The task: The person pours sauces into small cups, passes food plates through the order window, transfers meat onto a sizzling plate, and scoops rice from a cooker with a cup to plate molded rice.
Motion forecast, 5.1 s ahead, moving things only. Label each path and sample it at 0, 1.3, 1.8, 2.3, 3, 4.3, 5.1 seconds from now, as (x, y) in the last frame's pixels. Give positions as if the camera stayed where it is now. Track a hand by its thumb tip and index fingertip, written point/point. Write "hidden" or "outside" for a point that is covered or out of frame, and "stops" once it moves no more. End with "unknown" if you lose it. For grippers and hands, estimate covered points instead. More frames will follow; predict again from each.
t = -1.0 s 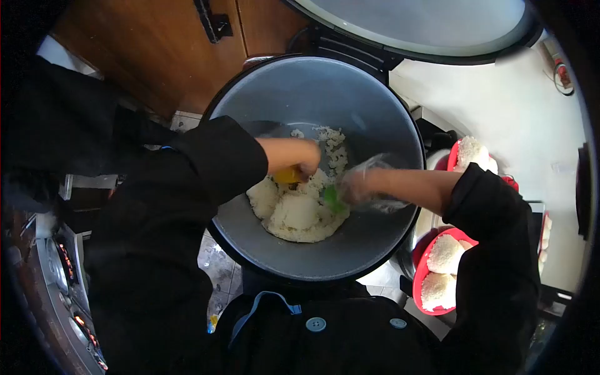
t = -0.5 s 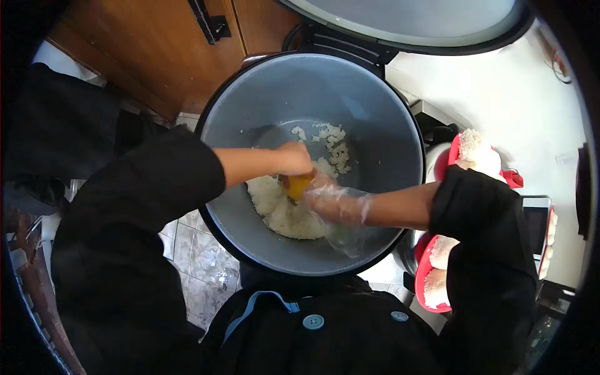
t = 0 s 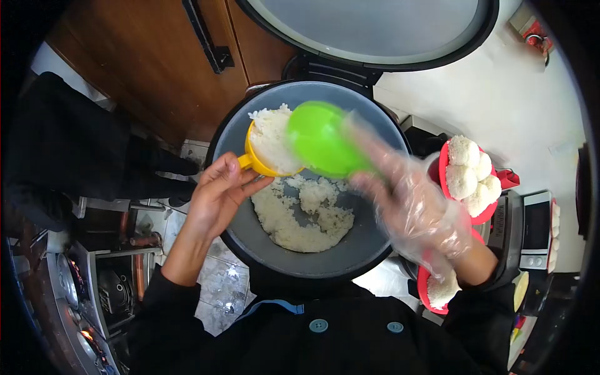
yellow cup: (273, 148) (279, 154) (95, 216) hidden (494, 344) outside outside
green rice paddle: (326, 140) (359, 130) (524, 318) hidden (512, 318) hidden hidden
rice cooker lid: (367, 23) (367, 23) outside (497, 337) hidden hidden hidden
left hand: (240, 160)/(245, 173) (268, 185)/(258, 188) (76, 280)/(90, 228) unknown
right hand: (370, 181)/(355, 151) (355, 149)/(349, 117) unknown

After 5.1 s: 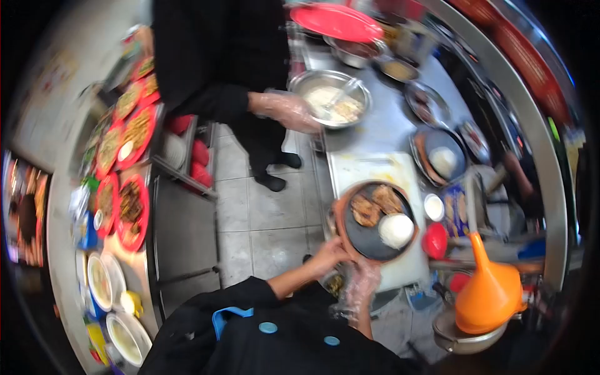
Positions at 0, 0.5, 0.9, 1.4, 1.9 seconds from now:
sizzling plate with grilled meat and rice: (377, 221) (224, 268) (86, 269) (59, 274) (64, 280)
left hand: (351, 256)/(354, 246) (195, 302)/(203, 276) (101, 312)/(94, 297) (72, 301)/(73, 306) (75, 305)/(78, 312)
right hand: (362, 261)/(364, 260) (259, 302)/(259, 291) (104, 262)/(102, 258) (92, 191)/(94, 187) (87, 188)/(90, 184)

